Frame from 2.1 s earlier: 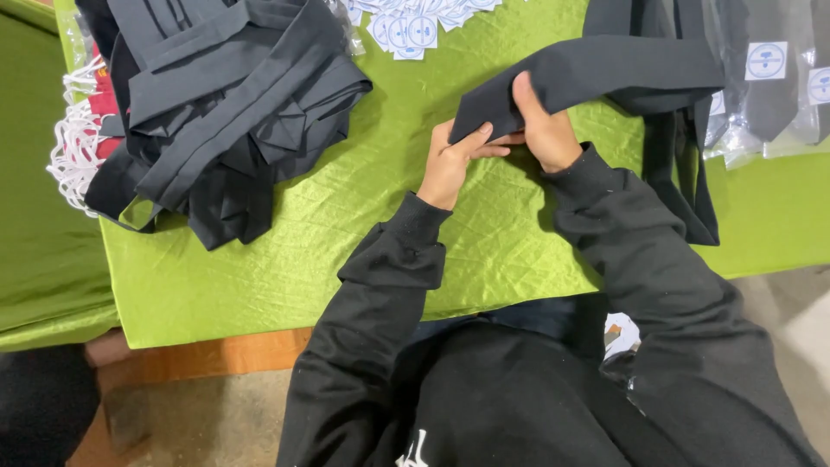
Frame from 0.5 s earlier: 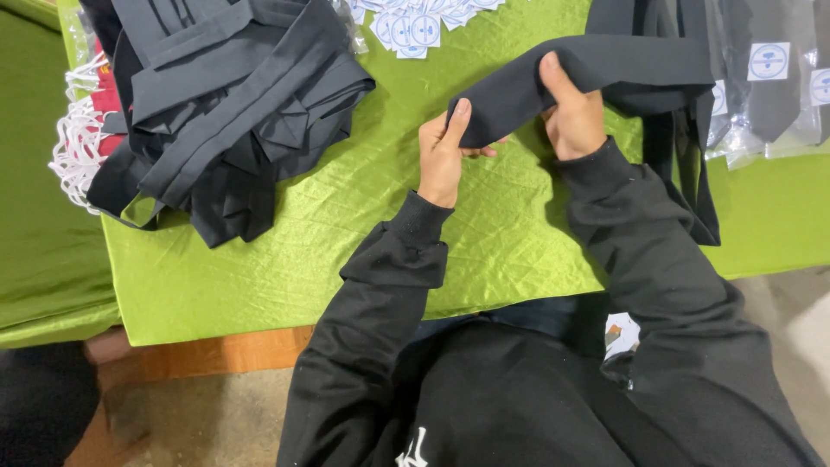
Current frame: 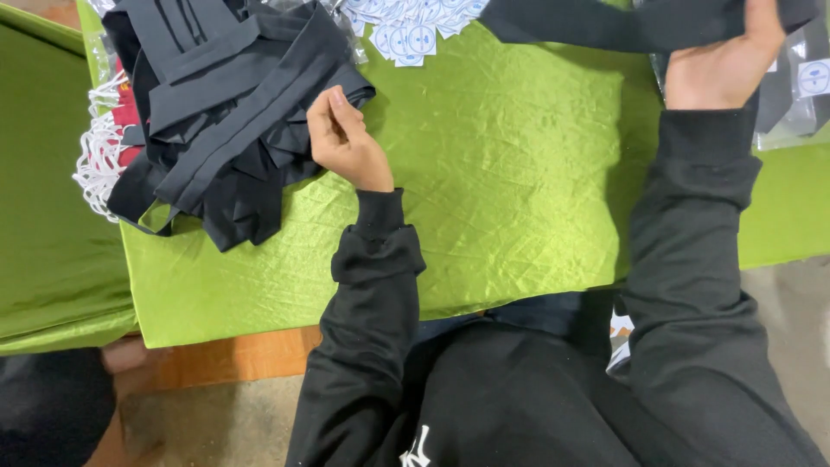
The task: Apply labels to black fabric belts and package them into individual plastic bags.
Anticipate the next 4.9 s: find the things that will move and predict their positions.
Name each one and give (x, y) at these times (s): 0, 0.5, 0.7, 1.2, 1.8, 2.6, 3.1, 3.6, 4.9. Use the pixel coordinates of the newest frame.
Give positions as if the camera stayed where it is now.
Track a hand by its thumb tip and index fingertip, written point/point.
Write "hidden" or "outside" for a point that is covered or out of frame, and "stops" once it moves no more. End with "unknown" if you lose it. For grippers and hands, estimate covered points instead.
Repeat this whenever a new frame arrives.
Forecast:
black fabric belt (necktie-shaped): (674, 26) (530, 73) (520, 73) (525, 79) (497, 123) (324, 179) (393, 180) (405, 181) (460, 105)
left hand: (346, 101)/(348, 88) (493, 126)/(477, 93) (477, 119)/(476, 132) (414, 104)/(401, 78) (445, 133)/(462, 99) (206, 331)/(160, 315) (226, 304)/(211, 289) (315, 320)/(314, 308) (418, 88)/(444, 86)
right hand: outside (489, 110)/(458, 68) (504, 97)/(472, 69) (603, 39)/(574, 9) (463, 161)/(435, 124) (463, 38)/(483, 29) (561, 26)/(569, 16) (518, 148)/(505, 139) (556, 63)/(555, 18)

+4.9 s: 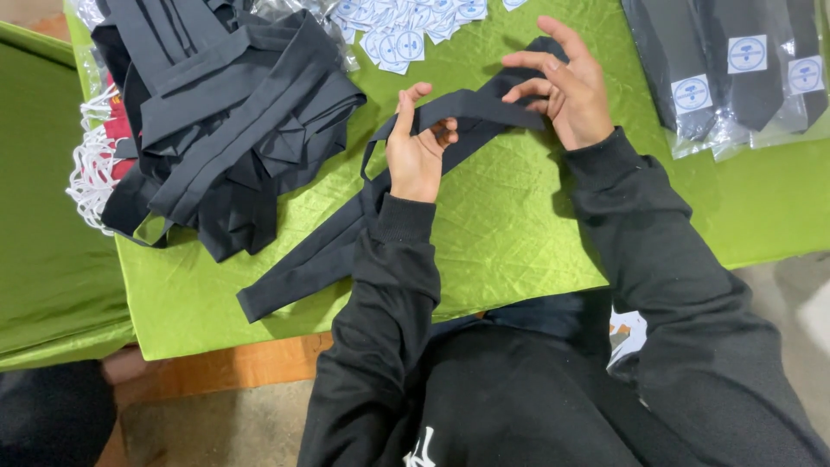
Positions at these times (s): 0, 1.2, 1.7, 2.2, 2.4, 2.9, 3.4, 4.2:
black fabric belt (necktie-shaped): (447, 110) (355, 132) (348, 128) (325, 165) (275, 191) (324, 186) (380, 153) (384, 142)
left hand: (405, 95)/(431, 92) (395, 115)/(350, 76) (306, 140)/(301, 134) (102, 266)/(76, 244) (69, 278)/(48, 256) (118, 244)/(129, 261) (364, 274)/(355, 237) outside/(22, 45)
right hand: (542, 67)/(541, 22) (629, 2)/(630, 15) (629, 9)/(624, 13) outside/(635, 23) outside/(656, 23) (772, 9)/(751, 35) (606, 27)/(598, 61) (506, 191)/(469, 143)

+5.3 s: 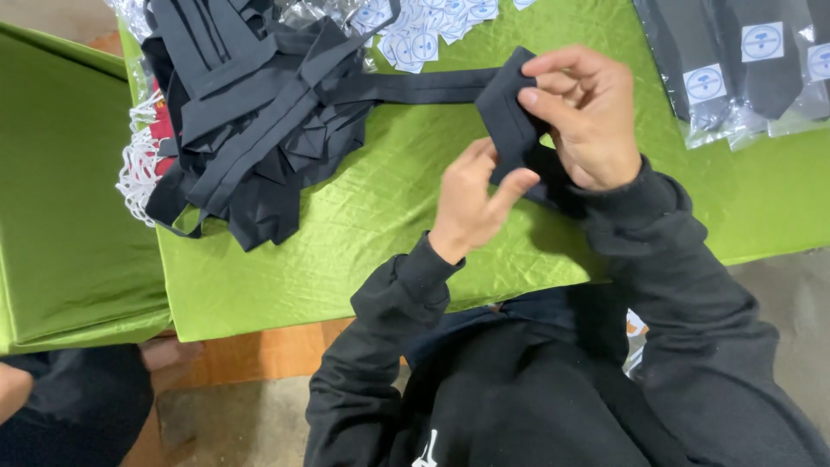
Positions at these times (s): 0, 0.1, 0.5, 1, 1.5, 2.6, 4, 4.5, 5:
black fabric belt (necktie-shaped): (506, 117) (496, 120) (417, 122) (443, 88) (433, 102) (437, 111) (434, 108) (444, 99) (452, 96)
left hand: (526, 170)/(516, 138) (541, 173)/(523, 167) (334, 73)/(355, 39) (435, 126)/(469, 142) (443, 122)/(450, 150) (455, 129)/(468, 152) (444, 124)/(452, 131) (453, 125)/(455, 143) (457, 126)/(450, 157)
right hand: (519, 89)/(526, 69) (500, 66)/(504, 45) (465, 159)/(467, 156) (471, 135)/(453, 106) (470, 118)/(469, 122) (485, 115)/(490, 132) (475, 119)/(472, 149) (464, 137)/(483, 140) (475, 124)/(494, 119)

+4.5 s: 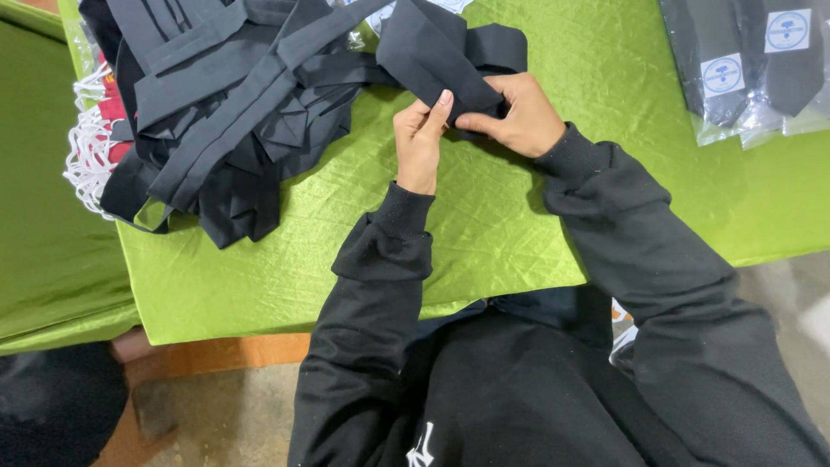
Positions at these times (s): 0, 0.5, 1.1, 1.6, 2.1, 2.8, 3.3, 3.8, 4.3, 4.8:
black fabric belt (necktie-shaped): (438, 65) (447, 62) (455, 64) (446, 69) (455, 75) (467, 82) (469, 83) (481, 72) (480, 76) (463, 75)
left hand: (448, 94)/(450, 115) (453, 96)/(444, 131) (453, 99)/(458, 132) (434, 92)/(440, 99) (438, 95)/(422, 131) (456, 103)/(471, 106) (455, 104)/(444, 135) (471, 113)/(442, 142) (476, 123)/(449, 151) (465, 108)/(456, 117)
right hand: (459, 108)/(479, 113) (472, 94)/(493, 89) (464, 105)/(482, 105) (459, 116)/(472, 113) (460, 104)/(487, 91) (478, 79)/(471, 87) (487, 73)/(498, 103) (482, 75)/(499, 108) (460, 103)/(488, 108) (473, 80)/(505, 105)

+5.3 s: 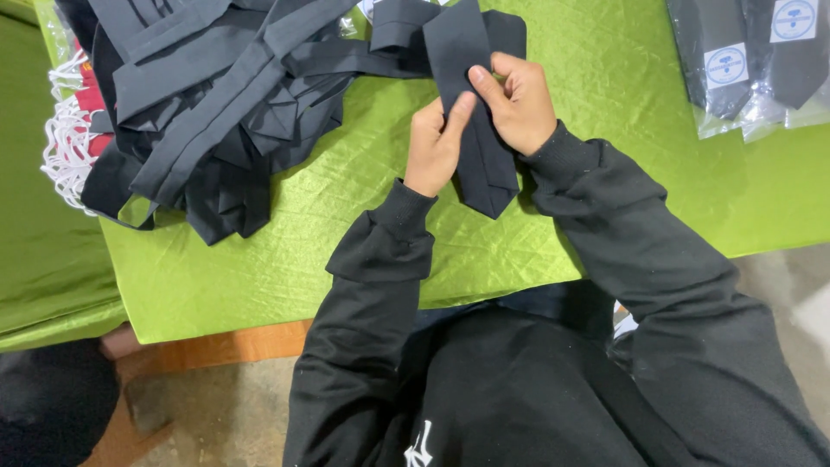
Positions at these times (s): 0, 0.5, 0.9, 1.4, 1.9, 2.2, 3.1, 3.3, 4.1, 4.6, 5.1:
black fabric belt (necktie-shaped): (458, 62) (451, 65) (477, 70) (460, 62) (453, 70) (430, 117) (423, 54) (425, 56) (439, 84) (455, 99) (455, 102)
left hand: (466, 99)/(453, 117) (436, 85)/(420, 130) (494, 122)/(466, 147) (463, 95)/(464, 121) (451, 93)/(437, 105) (416, 90)/(382, 46) (389, 80)/(363, 34) (414, 91)/(374, 30) (390, 91)/(329, 63) (409, 94)/(408, 100) (382, 90)/(404, 63)
right hand: (471, 71)/(503, 98) (458, 93)/(495, 103) (484, 60)/(508, 94) (468, 78)/(476, 93) (459, 121)/(462, 118) (481, 172)/(444, 125) (482, 129)/(448, 127) (456, 145)/(446, 70) outside/(550, 15) (514, 51)/(487, 31) (492, 66)/(478, 48)

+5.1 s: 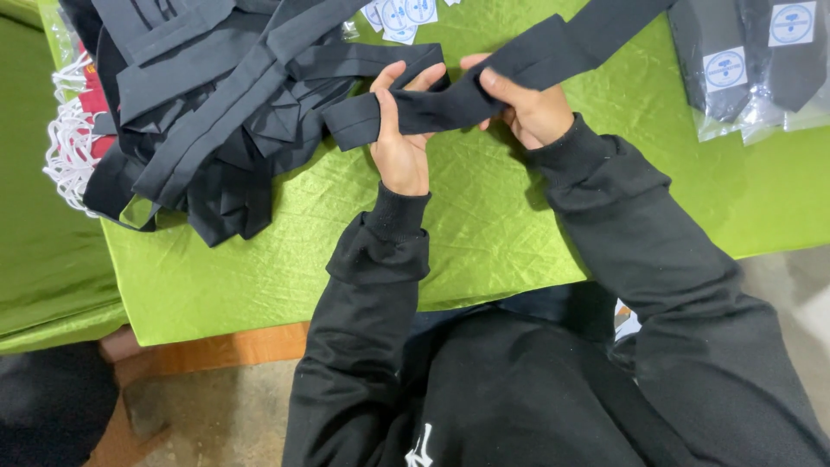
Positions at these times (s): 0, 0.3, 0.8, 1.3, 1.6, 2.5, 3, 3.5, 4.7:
black fabric belt (necktie-shaped): (454, 104) (453, 97) (461, 89) (465, 95) (465, 91) (464, 98) (479, 91) (506, 91) (526, 77)
left hand: (381, 91)/(404, 65) (380, 94)/(413, 67) (395, 94)/(426, 69) (457, 105)/(448, 73) (452, 103)/(448, 78) (440, 99)/(437, 82) (446, 96)/(440, 79) (446, 98)/(445, 84) (441, 98)/(440, 74)
right hand: (491, 68)/(476, 50) (487, 65)/(477, 92) (496, 69)/(476, 70) (482, 77)/(480, 91) (480, 74)/(476, 90) (480, 84)/(466, 85) (500, 57)/(485, 85) (471, 88)/(463, 92) (480, 87)/(470, 86)

